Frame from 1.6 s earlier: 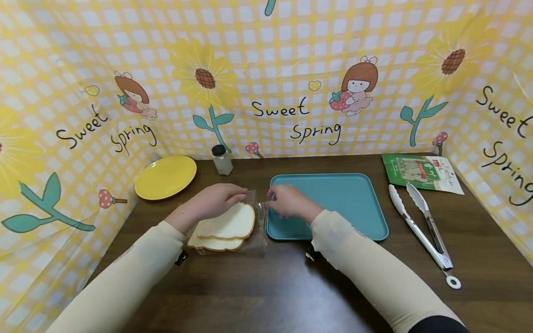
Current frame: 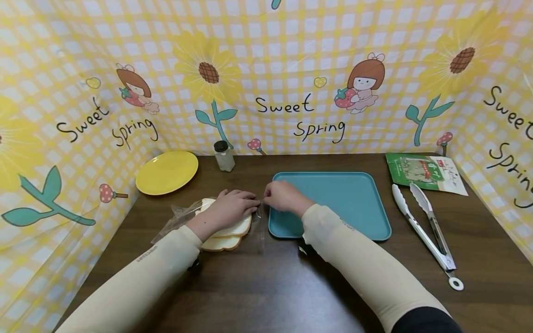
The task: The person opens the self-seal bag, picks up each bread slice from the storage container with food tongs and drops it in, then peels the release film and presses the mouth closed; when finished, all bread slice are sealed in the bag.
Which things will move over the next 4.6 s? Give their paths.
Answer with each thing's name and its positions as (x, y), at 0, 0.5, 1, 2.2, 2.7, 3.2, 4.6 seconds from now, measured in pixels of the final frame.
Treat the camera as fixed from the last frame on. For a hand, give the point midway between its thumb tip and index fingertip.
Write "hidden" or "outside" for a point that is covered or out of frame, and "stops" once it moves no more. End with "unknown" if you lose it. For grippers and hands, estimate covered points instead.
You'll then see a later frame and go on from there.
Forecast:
right hand: (255, 201) (256, 202) (256, 203) (255, 202) (255, 203) (255, 204) (255, 222)

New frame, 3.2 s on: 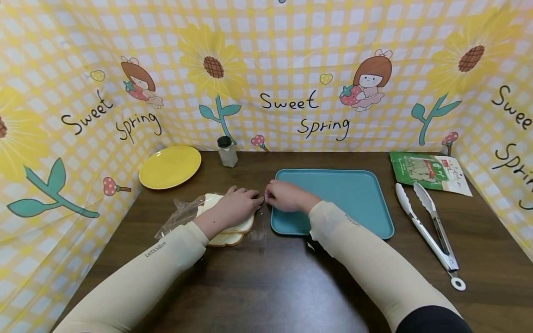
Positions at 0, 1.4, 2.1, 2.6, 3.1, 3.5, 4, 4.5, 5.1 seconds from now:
thin clear release film strip: hidden (263, 228) (259, 232) (269, 240) (307, 239) (322, 285) (334, 281) stops
right hand: (258, 200) (258, 219) (266, 226) (283, 236) (311, 233) (319, 232) (342, 233) (337, 229) (317, 230)

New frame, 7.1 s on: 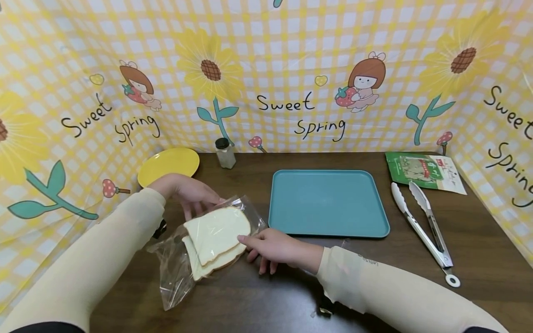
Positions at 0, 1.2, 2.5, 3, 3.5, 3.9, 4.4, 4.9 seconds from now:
clear self-seal bag with bread slices: (212, 244) (215, 246) (237, 194) (249, 199) (246, 194) (260, 183) (258, 198) (259, 220)
left hand: (217, 203) (222, 210) (187, 165) (195, 166) (196, 164) (200, 164) (199, 174) (205, 191)
right hand: (233, 245) (242, 244) (274, 178) (284, 171) unknown

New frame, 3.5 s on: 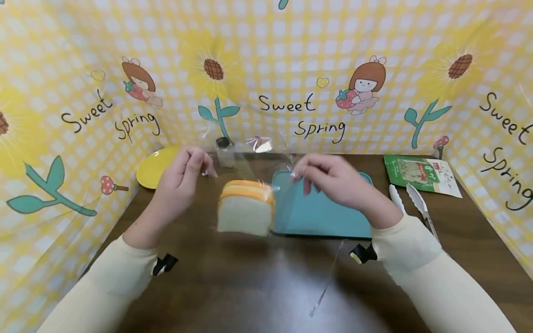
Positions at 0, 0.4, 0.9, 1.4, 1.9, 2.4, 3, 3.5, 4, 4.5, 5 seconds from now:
clear self-seal bag with bread slices: (248, 192) (263, 182) (260, 196) (260, 219) (261, 218) (262, 215) (261, 218) (260, 224) stops
left hand: (199, 162) (203, 162) (202, 171) (207, 189) (211, 186) (204, 185) (203, 185) (200, 188) (201, 192) (206, 191) (207, 193)

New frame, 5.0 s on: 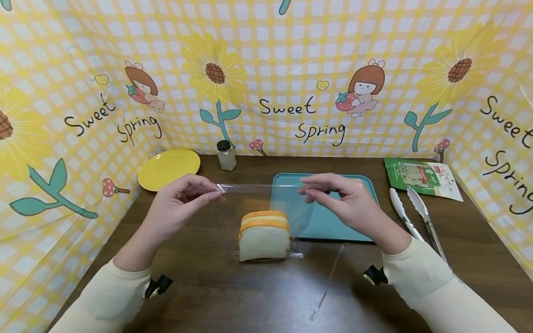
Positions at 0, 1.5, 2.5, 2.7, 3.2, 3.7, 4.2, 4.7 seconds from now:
left hand: (207, 195) (211, 198) (213, 201) (213, 201) (209, 201) (206, 197) (202, 194) (196, 193)
right hand: (297, 190) (221, 204) (222, 203) (224, 203) (243, 204) (266, 203) (282, 202) (291, 203)

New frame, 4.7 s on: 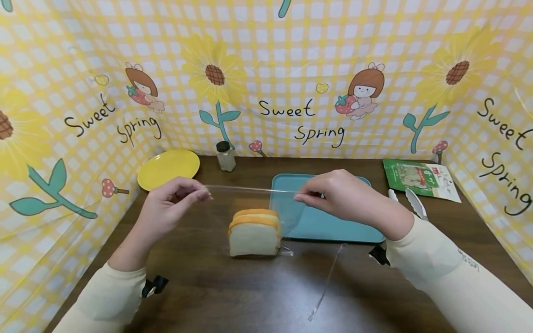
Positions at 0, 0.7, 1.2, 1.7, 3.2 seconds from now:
clear self-seal bag with bread slices: (254, 223) (216, 222) (217, 222) (221, 232) (225, 214)
left hand: (195, 194) (159, 193) (152, 195) (167, 190) (198, 179)
right hand: (290, 203) (269, 202) (247, 199) (247, 198) (250, 180)

